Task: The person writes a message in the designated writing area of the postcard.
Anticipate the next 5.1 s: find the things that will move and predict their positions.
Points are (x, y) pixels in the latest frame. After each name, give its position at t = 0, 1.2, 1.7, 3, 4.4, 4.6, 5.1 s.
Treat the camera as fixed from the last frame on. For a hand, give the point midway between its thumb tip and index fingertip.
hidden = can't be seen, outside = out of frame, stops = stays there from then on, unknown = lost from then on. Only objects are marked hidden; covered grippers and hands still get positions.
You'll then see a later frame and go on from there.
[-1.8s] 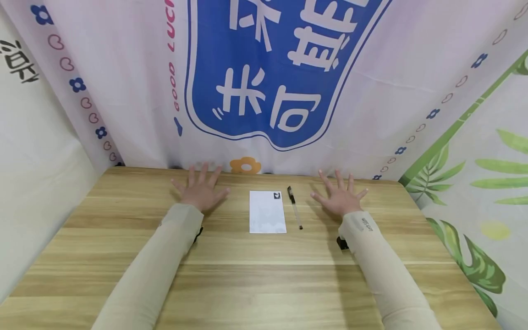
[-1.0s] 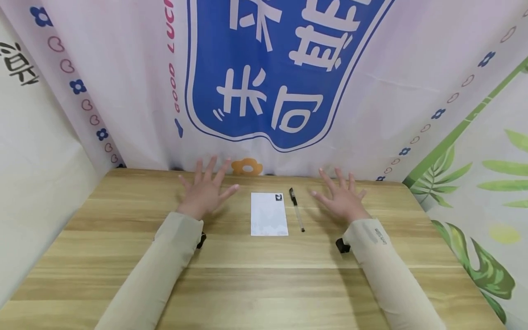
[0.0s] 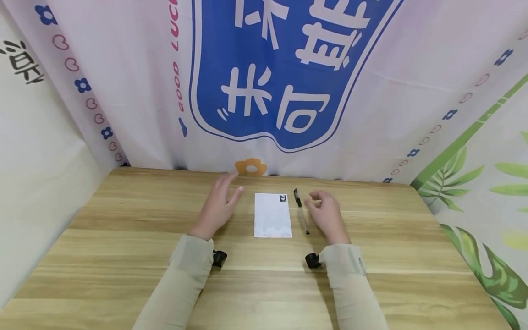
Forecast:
clear gel pen with black grip: (301, 212) (302, 210) (304, 210) (294, 208) (280, 216) (279, 216) (277, 212)
pen cap with black clip: (296, 194) (297, 194) (294, 195) (279, 195) (262, 205) (262, 205) (258, 202)
left hand: (230, 179) (245, 199) (249, 203) (248, 204) (247, 200) (246, 201) (242, 199)
right hand: (296, 196) (290, 207) (291, 208) (283, 207) (269, 215) (269, 214) (273, 211)

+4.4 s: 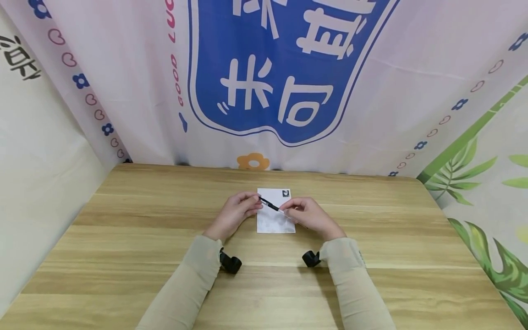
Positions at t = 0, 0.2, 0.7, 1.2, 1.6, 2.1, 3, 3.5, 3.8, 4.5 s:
clear gel pen with black grip: (282, 212) (282, 212) (279, 208) (280, 196) (285, 195) (289, 196) stops
right hand: (271, 211) (271, 210) (275, 207) (270, 205) (268, 200) (267, 196) (267, 196) (268, 197) stops

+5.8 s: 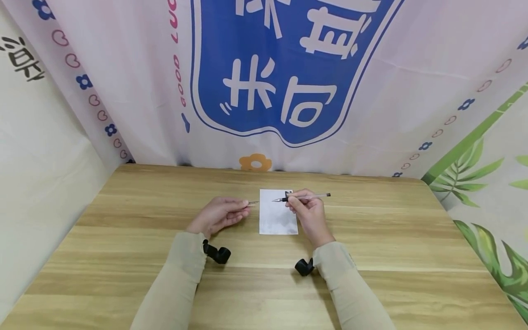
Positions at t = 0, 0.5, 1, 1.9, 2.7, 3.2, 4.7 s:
pen cap with black clip: (252, 203) (245, 195) (237, 193) (223, 191) (221, 193) stops
left hand: (237, 204) (230, 197) (222, 196) (210, 191) (206, 195) (204, 196) (235, 199)

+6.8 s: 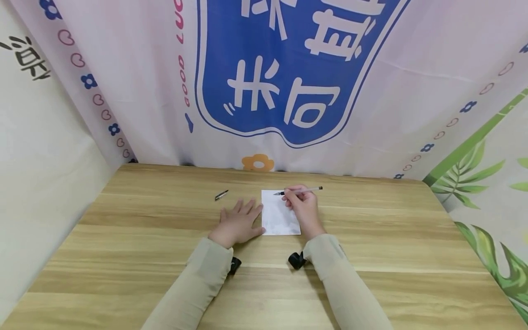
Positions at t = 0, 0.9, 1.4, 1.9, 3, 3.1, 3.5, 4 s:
clear gel pen with black grip: (298, 192) (290, 184) (284, 187) stops
right hand: (275, 190) (267, 184) (263, 188) stops

